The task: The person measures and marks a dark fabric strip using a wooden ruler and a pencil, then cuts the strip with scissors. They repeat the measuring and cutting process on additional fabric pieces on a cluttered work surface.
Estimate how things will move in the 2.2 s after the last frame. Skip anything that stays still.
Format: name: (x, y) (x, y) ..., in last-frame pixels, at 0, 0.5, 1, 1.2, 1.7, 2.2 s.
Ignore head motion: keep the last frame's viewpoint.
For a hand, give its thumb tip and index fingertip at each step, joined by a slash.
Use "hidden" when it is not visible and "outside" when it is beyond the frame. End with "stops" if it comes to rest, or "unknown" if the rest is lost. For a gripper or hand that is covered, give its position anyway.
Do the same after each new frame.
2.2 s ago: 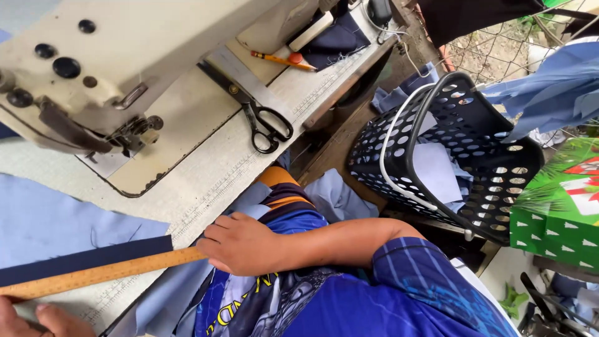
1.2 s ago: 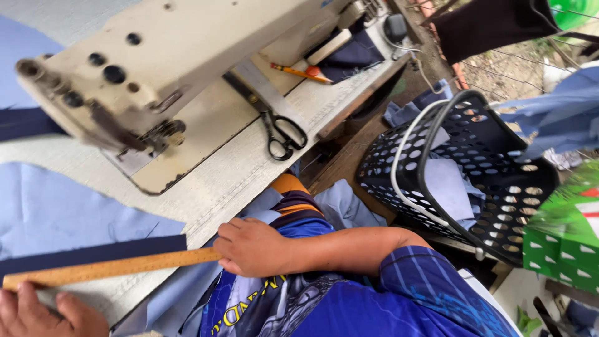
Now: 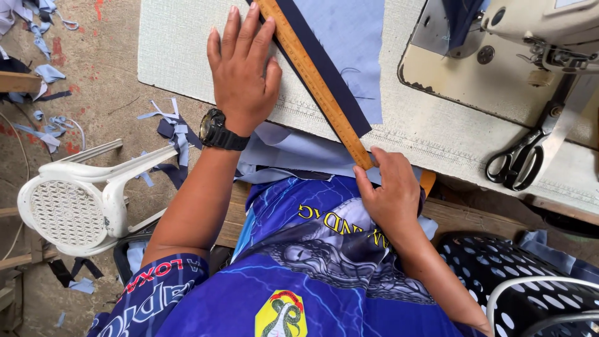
left hand: (273, 61)/(273, 21) (271, 60)/(270, 21) (272, 59)/(270, 23) (272, 60)/(272, 26) (287, 58)/(278, 24) (254, 50)/(257, 14)

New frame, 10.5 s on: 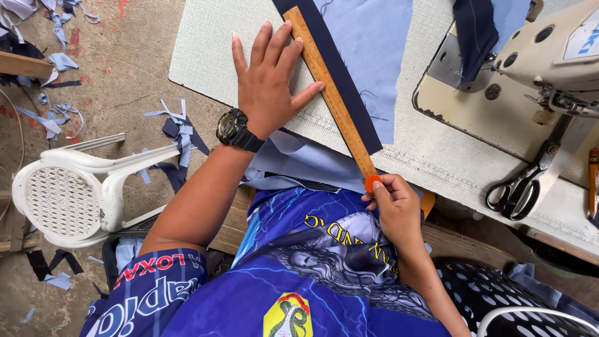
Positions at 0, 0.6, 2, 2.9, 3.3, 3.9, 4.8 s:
wooden ruler: (331, 95) (329, 96) (332, 94) (444, 92) (333, 96) (310, 81) (307, 74)
orange tailor's chalk: (373, 183) (390, 179) (349, 98) (439, 207) (371, 187) (368, 169) hidden
light blue fabric piece with navy strip: (356, 58) (356, 58) (356, 58) (353, 54) (362, 80) (362, 63) (362, 63)
left hand: (324, 83)/(302, 45) (327, 94)/(297, 48) (331, 97)/(298, 44) (354, 137)/(341, 86) (325, 124)/(311, 86) (279, 32)/(278, 12) unknown
right hand: (376, 182)/(370, 185) (392, 186)/(391, 184) (348, 103)/(345, 97) (453, 205)/(447, 205) (379, 179)/(373, 184) (355, 171)/(362, 161) (339, 163)/(349, 151)

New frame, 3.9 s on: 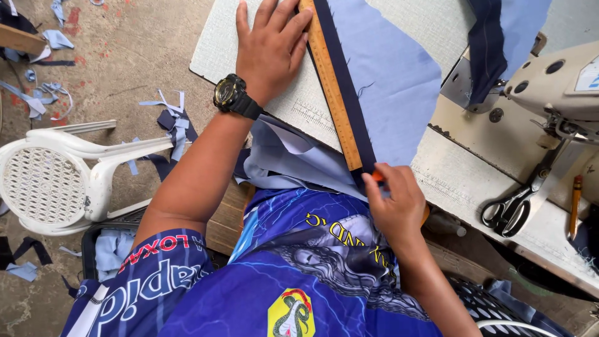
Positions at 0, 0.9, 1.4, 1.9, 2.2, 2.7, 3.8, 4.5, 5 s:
wooden ruler: (330, 84) (328, 81) (326, 80) (327, 80) (320, 76) (307, 50) (307, 62) (400, 144) (593, 267)
orange tailor's chalk: (377, 175) hidden hidden hidden (348, 94) (334, 65) (363, 150) (449, 249) (503, 310)
light blue fabric piece with navy strip: (379, 84) (379, 84) (379, 84) (379, 84) (379, 84) (379, 84) (379, 84) (372, 117) (369, 49)
right hand: (367, 175)/(375, 166) (351, 167)/(362, 155) (350, 166)/(363, 155) (372, 153)/(369, 140) (353, 104)/(354, 86) (335, 75)/(335, 60) (363, 159)/(360, 154) (395, 210)/(393, 219) (516, 302)/(512, 301)

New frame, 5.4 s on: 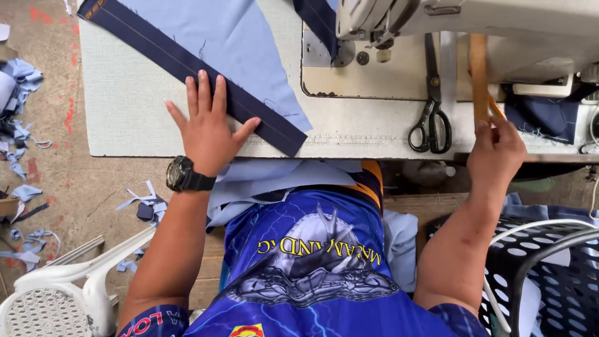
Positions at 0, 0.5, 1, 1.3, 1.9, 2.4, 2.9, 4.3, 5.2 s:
wooden ruler: (480, 80) (443, 82) stops
orange tailor's chalk: (479, 176) (477, 119) hidden hidden hidden hidden hidden hidden hidden
black-handled scissors: (433, 98) (432, 100) (427, 126) (351, 165) (331, 164) (343, 170) (353, 191) (334, 180) (324, 172)
light blue fabric piece with navy strip: (206, 56) (211, 66) (232, 77) (216, 65) (247, 85) (252, 88) (251, 90) (254, 94) (255, 94)
left hand: (258, 119)/(221, 78) (270, 143)/(243, 109) (272, 158)/(262, 145) (277, 169)/(268, 158) (283, 158)/(277, 156) (293, 160)/(284, 154) (283, 158)/(282, 160) (292, 160)/(292, 162) (296, 165)/(294, 167)
right hand: (485, 124)/(485, 121) (420, 139)/(439, 109) (434, 169)/(438, 141) (369, 208)/(365, 173) (355, 205)/(348, 171) (371, 210)/(360, 177) (383, 233)/(367, 194) (365, 222)/(352, 187) (351, 213)/(341, 181)

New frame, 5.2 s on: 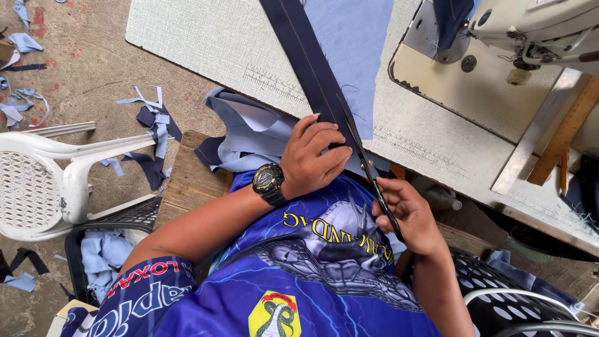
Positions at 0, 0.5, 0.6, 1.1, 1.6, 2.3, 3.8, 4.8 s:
black-handled scissors: (368, 167) (360, 163) (361, 163) (355, 150) (351, 137) (348, 127) (340, 113) (328, 82)
light blue fabric piece with navy strip: (332, 49) (331, 45) (331, 45) (331, 37) (331, 35) (329, 30) (322, 19) (318, 11)
left hand: (352, 151)/(349, 152) (350, 153)/(347, 153) (350, 154)/(346, 154) (349, 157)/(344, 157) (347, 158)/(343, 158) (342, 158)/(345, 124) (336, 158)/(344, 132) (336, 159)/(343, 135)
right hand: (377, 220)/(379, 182) (371, 214)/(373, 181) (370, 213)/(371, 178) (361, 200)/(365, 165) (358, 187)/(361, 152) (356, 180)/(361, 145) (350, 167)/(352, 134) (335, 129)/(338, 98)

